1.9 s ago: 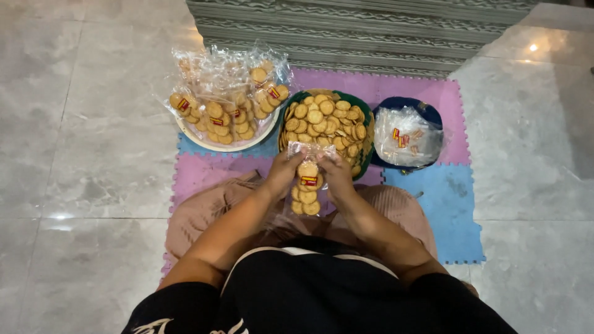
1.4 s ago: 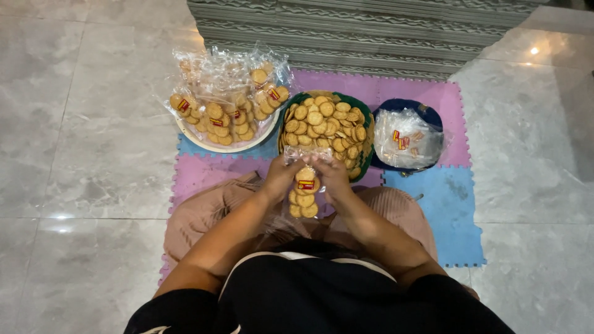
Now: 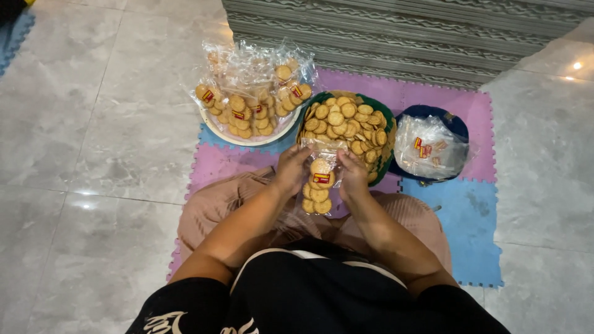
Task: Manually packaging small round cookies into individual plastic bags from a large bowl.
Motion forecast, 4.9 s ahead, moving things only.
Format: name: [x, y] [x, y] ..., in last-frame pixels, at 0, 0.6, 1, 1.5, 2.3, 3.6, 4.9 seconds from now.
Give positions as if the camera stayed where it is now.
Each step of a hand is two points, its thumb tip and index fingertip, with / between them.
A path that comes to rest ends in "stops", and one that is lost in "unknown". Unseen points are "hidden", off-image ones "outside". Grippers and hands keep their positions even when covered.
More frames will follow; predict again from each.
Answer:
clear bag full of cookies: [319, 182] [321, 182] [316, 184] [318, 184] [319, 111] [271, 105] [271, 105]
left hand: [311, 147]/[310, 152] [314, 148]/[320, 151] [317, 151]/[319, 150] [319, 150]/[318, 149] [287, 150]/[288, 151] [261, 143]/[263, 144] [274, 154]/[275, 157]
right hand: [343, 150]/[344, 155] [341, 153]/[342, 156] [326, 156]/[329, 159] [329, 152]/[332, 158] [347, 105]/[347, 103] [401, 133]/[407, 126] [399, 151]/[402, 132]

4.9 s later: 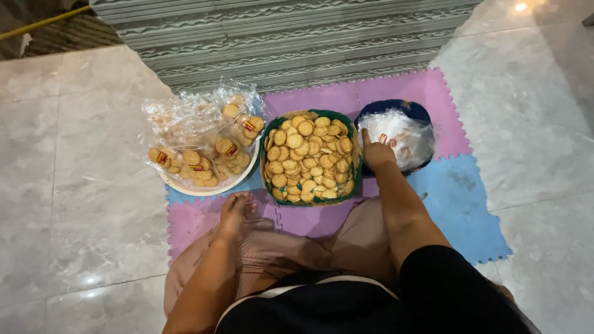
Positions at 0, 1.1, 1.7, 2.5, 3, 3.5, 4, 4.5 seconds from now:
clear plastic bag with red label: [390, 141] [292, 195] [274, 225] [292, 215] [291, 223] [288, 214] [260, 196] [261, 195]
left hand: [245, 194]/[248, 196] [298, 175]/[277, 144] [256, 182]/[287, 179] [288, 204]/[301, 180] [263, 190]/[293, 189] [285, 194]/[302, 193] [247, 174]/[275, 175] [245, 173]/[272, 175]
right hand: [368, 150]/[366, 131] [289, 190]/[290, 159] [290, 196]/[287, 174] [307, 200]/[306, 195] [299, 192]/[300, 188] [301, 205]/[307, 200] [326, 180]/[332, 180] [332, 180]/[335, 181]

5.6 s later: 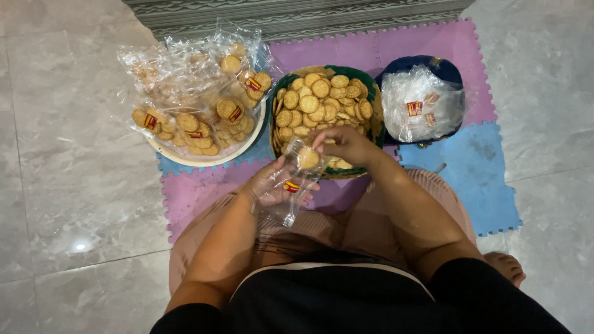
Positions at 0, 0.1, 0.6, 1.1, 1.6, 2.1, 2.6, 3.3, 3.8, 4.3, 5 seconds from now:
clear plastic bag with red label: [293, 182] [297, 186] [301, 142] [302, 143] [298, 139] [297, 138] [299, 139] [301, 144] [302, 149] [304, 147] [308, 153]
small round cookie: [308, 158] [303, 174] [305, 143] [306, 139] [296, 136] [294, 137] [293, 138] [297, 142] [299, 144] [302, 142] [299, 151]
small round cookie: hidden hidden hidden hidden hidden hidden [348, 115] [340, 125] [318, 152] [317, 151] [312, 161]
left hand: [279, 152]/[313, 168] [286, 153]/[316, 171] [272, 146]/[291, 141] [287, 161]/[296, 153] [280, 156]/[280, 147] [282, 156]/[279, 142] [280, 153]/[276, 135] [282, 156]/[278, 137] [288, 159]/[282, 139] [291, 159]/[286, 145] [286, 163]/[289, 143]
right hand: [317, 150]/[313, 146] [314, 170]/[313, 168] [323, 148]/[320, 138] [324, 147]/[318, 135] [337, 121]/[331, 112] [360, 149]/[363, 148] [352, 118]/[364, 108] [343, 125]/[348, 113] [326, 156]/[321, 142] [322, 153]/[325, 134] [335, 164]/[327, 154]

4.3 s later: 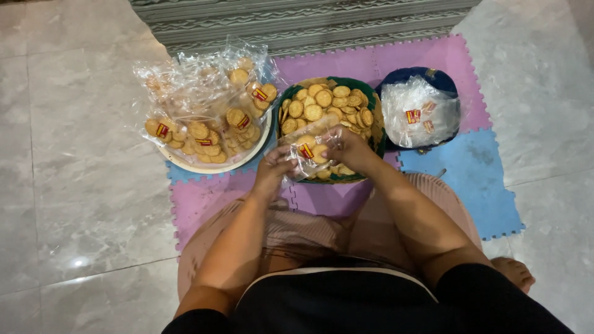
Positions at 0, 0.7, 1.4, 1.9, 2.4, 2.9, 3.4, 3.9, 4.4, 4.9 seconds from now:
clear plastic bag with red label: [307, 149] [311, 154] [314, 173] [316, 185] [320, 168] [304, 144] [295, 147] [296, 147] [294, 146] [292, 150]
small round cookie: [305, 144] [303, 153] [303, 177] [307, 190] [302, 192] [277, 158] [265, 157] [267, 157] [265, 155] [261, 158]
small round cookie: [320, 153] [315, 162] [317, 184] [323, 191] [315, 194] [287, 171] [274, 170] [276, 170] [273, 168] [269, 172]
small round cookie: hidden hidden hidden hidden hidden hidden hidden hidden [365, 106] [345, 120]
left hand: [295, 161]/[289, 148] [290, 164]/[293, 145] [274, 156]/[302, 159] [325, 185]/[322, 179] [314, 186]/[314, 180] [278, 159]/[275, 153] [264, 156]/[264, 152] [268, 159]/[268, 153] [264, 157]/[265, 154] [262, 158]/[262, 156]
right hand: [324, 154]/[327, 136] [338, 164]/[330, 155] [339, 175]/[329, 172] [327, 172]/[331, 165] [335, 152]/[339, 147] [345, 116]/[342, 116] [360, 124]/[361, 120] [366, 127]/[367, 119] [376, 107]/[375, 97] [355, 120]/[353, 111]

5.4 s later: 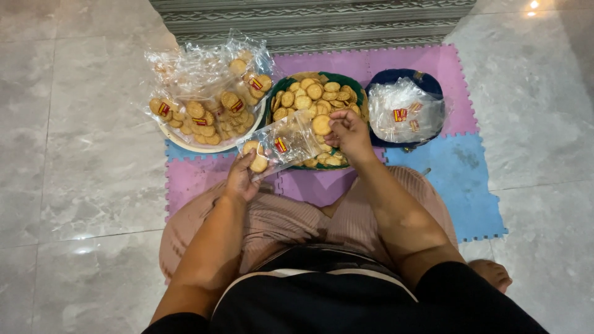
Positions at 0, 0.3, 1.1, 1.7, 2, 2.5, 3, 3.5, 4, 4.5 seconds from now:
clear plastic bag with red label: [281, 145] [280, 143] [279, 142] [283, 146] [281, 145] [288, 149] [286, 150] stops
small round cookie: [251, 149] [250, 149] [251, 149] [255, 150] [254, 150] [261, 152] [261, 154] stops
small round cookie: [258, 163] [258, 162] [259, 162] [261, 164] [260, 164] [267, 166] [268, 170] [269, 173] stops
small round cookie: [322, 124] [334, 119] [324, 120] [319, 128] [303, 140] [301, 149] [287, 154] [282, 157] [280, 156] [278, 154]
left hand: [252, 151]/[252, 148] [251, 150]/[250, 147] [253, 151]/[251, 147] [255, 152]/[253, 147] [254, 151]/[253, 149] [263, 157]/[261, 151] [268, 162]/[265, 153] [279, 169]/[270, 148] [282, 170]/[272, 149] [280, 169]/[271, 157]
right hand: [333, 122]/[333, 115] [337, 117]/[335, 107] [327, 118]/[327, 118] [321, 126]/[330, 117] [309, 141]/[304, 129] [311, 159]/[308, 133] [299, 159]/[297, 149] [294, 165]/[291, 148] [296, 164]/[291, 144] [300, 165]/[289, 146]

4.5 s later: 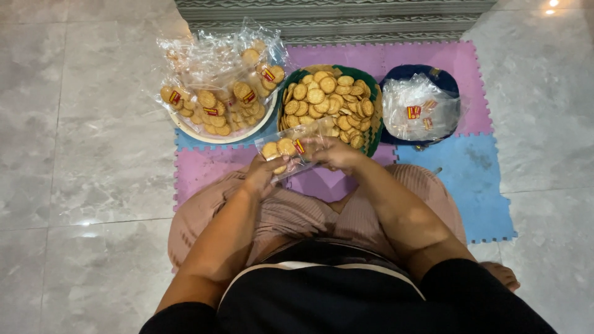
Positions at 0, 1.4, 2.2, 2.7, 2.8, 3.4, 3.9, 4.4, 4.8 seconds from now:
clear plastic bag with red label: [297, 148] [284, 132] [284, 135] [289, 139] [289, 139] [290, 141] [293, 144] stops
small round cookie: [270, 150] [255, 142] [255, 143] [259, 145] [260, 144] [260, 145] [264, 146] stops
small round cookie: [278, 167] [266, 156] [265, 157] [268, 160] [268, 160] [270, 161] stops
small round cookie: [287, 147] [268, 134] [268, 135] [274, 139] [275, 138] [276, 139] [279, 141] stops
small round cookie: hidden hidden [335, 110] [324, 123] [322, 125] [308, 142] [301, 149] [295, 152] [289, 154]
left hand: [288, 162]/[279, 149] [267, 146]/[263, 140] [267, 148]/[262, 143] [273, 149]/[267, 144] [273, 150]/[267, 145] [273, 152]/[268, 145] [278, 155]/[274, 147] stops
right hand: [309, 159]/[298, 139] [351, 138]/[357, 130] [342, 111]/[351, 104] [330, 123]/[333, 112] [327, 124]/[333, 113] [314, 146]/[315, 127] [311, 153]/[309, 137] [311, 149]/[308, 142] [313, 154]/[303, 144]

